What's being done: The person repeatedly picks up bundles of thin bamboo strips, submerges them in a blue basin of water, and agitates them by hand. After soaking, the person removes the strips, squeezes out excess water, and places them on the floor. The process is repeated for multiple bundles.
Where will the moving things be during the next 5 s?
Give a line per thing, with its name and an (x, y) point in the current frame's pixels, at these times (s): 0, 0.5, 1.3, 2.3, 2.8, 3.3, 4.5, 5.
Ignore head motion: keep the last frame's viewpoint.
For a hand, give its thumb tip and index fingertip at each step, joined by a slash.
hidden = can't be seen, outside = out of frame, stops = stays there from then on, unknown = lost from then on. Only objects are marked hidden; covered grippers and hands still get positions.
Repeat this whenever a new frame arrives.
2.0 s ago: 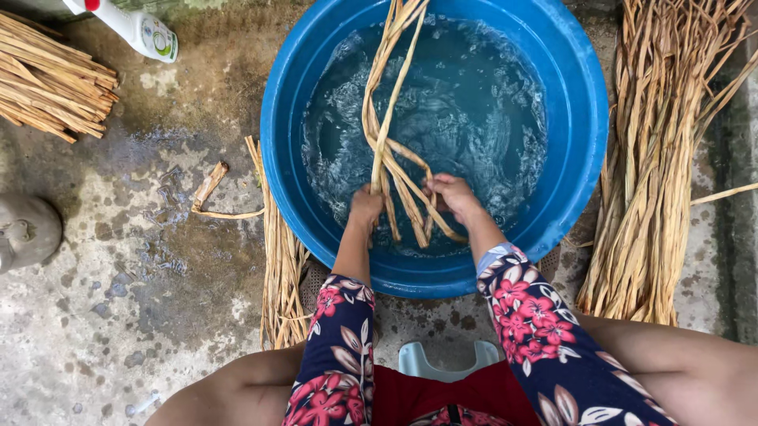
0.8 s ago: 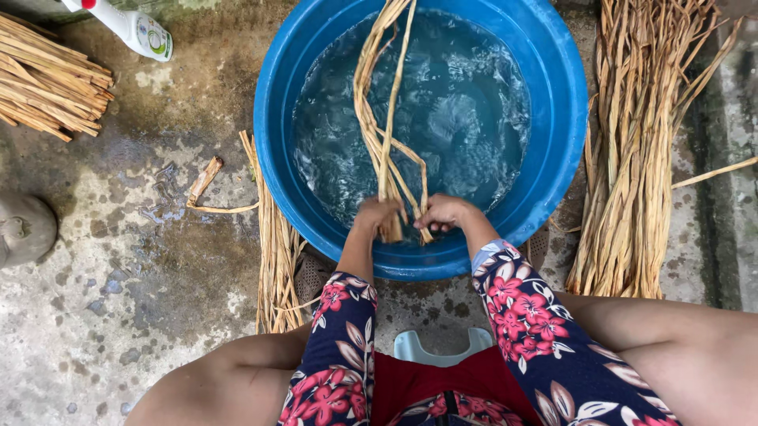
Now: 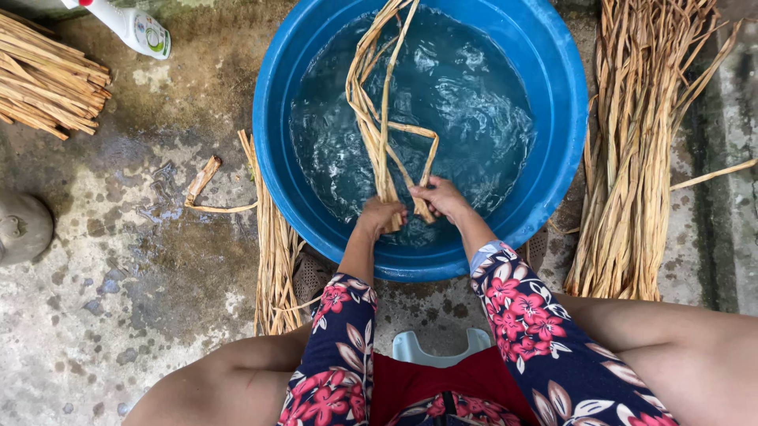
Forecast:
bundle of thin bamboo strips: (372, 118) (371, 108) (377, 97) (399, 152) (335, 90) (450, 178) (379, 96) (393, 105)
left hand: (416, 198)/(414, 196) (408, 194)/(398, 190) (425, 194)/(424, 212) (392, 250)/(367, 258) (291, 174)/(286, 212) (391, 258)/(372, 281) (365, 193)/(352, 182) (414, 190)/(414, 189)
right hand: (400, 184)/(407, 187) (404, 185)/(406, 196) (384, 170)/(384, 167) (375, 139)/(373, 148) (438, 112)/(409, 124) (471, 119)/(469, 110) (390, 178)/(396, 181) (415, 165)/(414, 174)

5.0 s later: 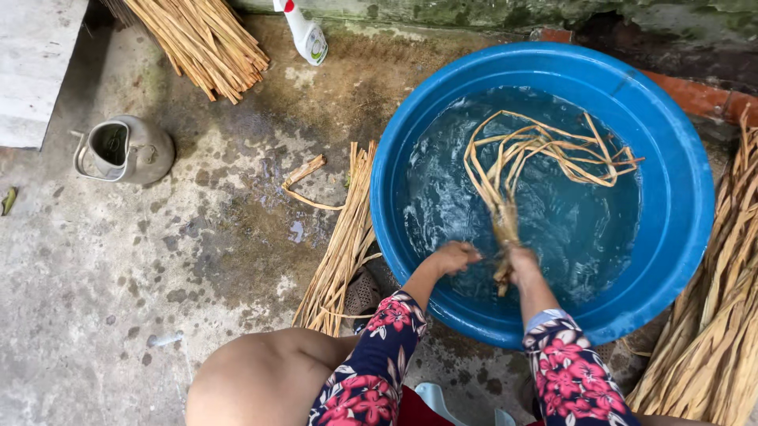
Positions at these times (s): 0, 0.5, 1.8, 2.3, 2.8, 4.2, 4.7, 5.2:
bundle of thin bamboo strips: (497, 172) (478, 186) (721, 331) hidden hidden hidden hidden hidden
bundle of thin bamboo strips: hidden hidden hidden hidden hidden (278, 171) (408, 130) (449, 171)
left hand: (491, 255)/(488, 254) (477, 220)/(478, 226) (478, 212)/(480, 172) (298, 160)/(286, 137) (298, 238)/(295, 228) (283, 202)/(281, 197) (423, 135)/(456, 112) (442, 226)/(421, 225)
right hand: (497, 231)/(493, 240) (457, 278)/(469, 285) (678, 410)/(704, 411) (742, 408)/outside (715, 276)/(701, 216) (623, 286)/(614, 237) (641, 304)/(630, 252) (575, 201)/(591, 192)

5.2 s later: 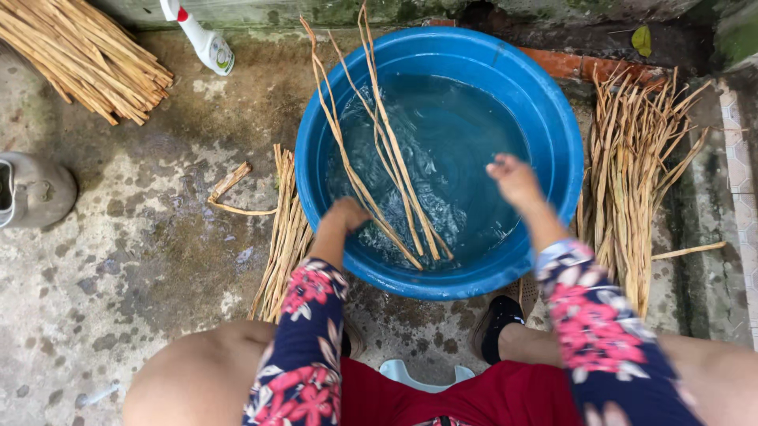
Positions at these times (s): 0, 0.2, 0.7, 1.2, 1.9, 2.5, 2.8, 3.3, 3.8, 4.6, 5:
bundle of thin bamboo strips: (373, 160) (381, 159) (395, 149) (398, 153) (405, 172) (409, 166) (403, 165) (423, 236) (394, 166) (370, 179) (390, 194)
left hand: (377, 211)/(357, 215) (407, 214)/(404, 228) (394, 189)/(408, 193) (388, 174)/(411, 177) (423, 213)/(422, 220) (428, 223)/(430, 232) (428, 230)/(429, 241) (377, 251)/(365, 267) (411, 218)/(401, 238) (378, 238)/(374, 259) (344, 222)/(345, 243)
right hand: (481, 165)/(493, 156) (410, 204)/(421, 198) (389, 196)/(387, 198) (386, 191)/(389, 182) (417, 227)/(427, 231) (420, 234)/(419, 238) (410, 201)/(414, 194) (506, 187)/(493, 188) (387, 167)/(383, 171) (368, 189)/(363, 190) (517, 182)/(508, 188)

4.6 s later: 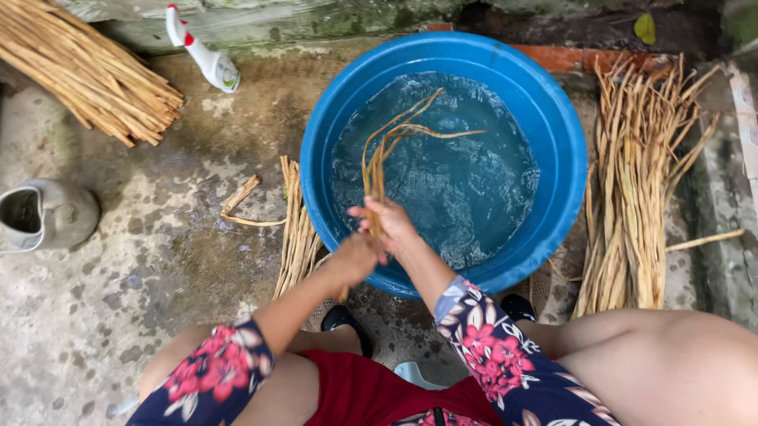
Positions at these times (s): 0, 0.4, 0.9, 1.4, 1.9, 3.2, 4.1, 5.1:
bundle of thin bamboo strips: (375, 183) (396, 197) (436, 229) (422, 174) (430, 174) (445, 222) (443, 175) (520, 101)
left hand: (385, 241)/(382, 262) (350, 228)/(352, 247) (418, 254)/(411, 277) (408, 212)/(399, 217) (408, 241)/(400, 236) (397, 256)/(389, 273) (370, 231)/(360, 221) (408, 63)/(376, 22)
right hand: (374, 194)/(370, 194) (523, 178)/(515, 185) (446, 174)/(437, 185) (426, 219)/(429, 215) (422, 207)/(415, 212) (481, 179)/(473, 181) (420, 235)/(417, 244) (678, 189)/(690, 195)

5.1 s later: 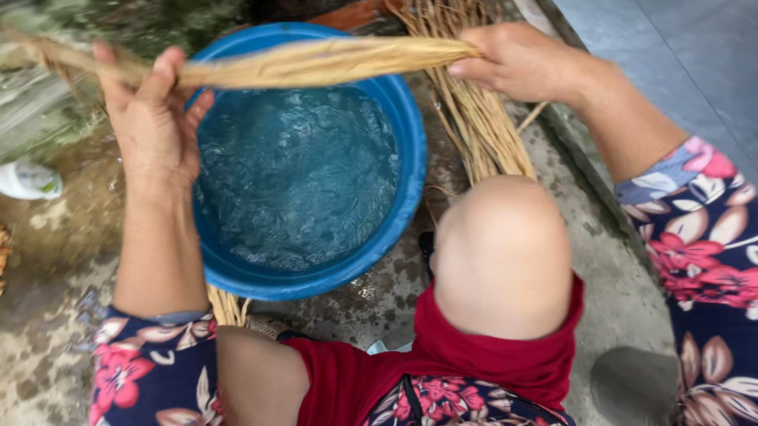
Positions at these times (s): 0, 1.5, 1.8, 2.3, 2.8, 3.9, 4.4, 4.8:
bundle of thin bamboo strips: hidden hidden (217, 319) (217, 313) (146, 337) (247, 160) (265, 161) (265, 156)
left hand: (165, 76)/(115, 52) (139, 352)/(128, 346) (221, 322)/(198, 320) (232, 307)/(210, 318) (167, 338)/(153, 343) (233, 173)/(206, 146) (293, 193)/(299, 196) (302, 202)/(312, 207)

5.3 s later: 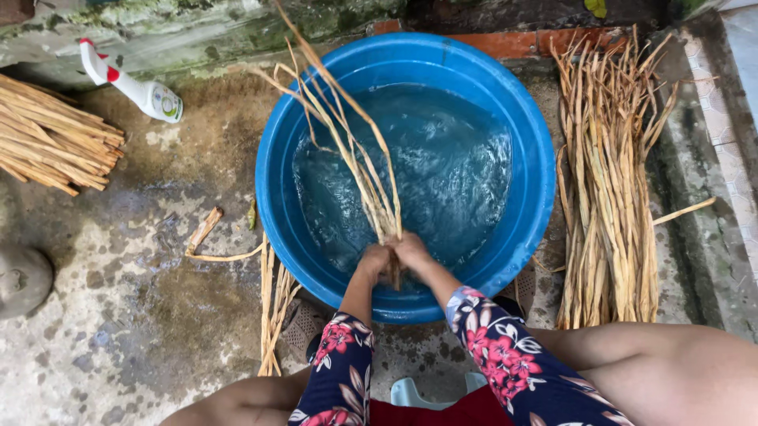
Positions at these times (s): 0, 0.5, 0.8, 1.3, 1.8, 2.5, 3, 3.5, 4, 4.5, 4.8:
bundle of thin bamboo strips: (367, 172) (361, 162) (374, 160) (379, 172) (373, 176) (398, 256) (365, 206) (320, 187) (401, 253) (343, 212) (398, 249)
left hand: (400, 234)/(405, 250) (369, 213)/(389, 219) (389, 206)/(406, 205) (405, 227)/(407, 230) (399, 236)/(400, 236) (365, 301)/(360, 307) (356, 265)/(354, 289) (278, 242)/(284, 257) (371, 299)/(359, 317) (328, 253)/(331, 270) (375, 289)/(368, 311)
right hand: (383, 227)/(385, 231) (361, 223)/(365, 218) (398, 201)/(402, 197) (407, 225)/(410, 225) (428, 209)/(425, 216) (463, 181)/(454, 182) (351, 206)/(348, 207) (451, 175)/(439, 181) (429, 189)/(425, 187) (338, 214)/(331, 210) (417, 188)/(412, 186)

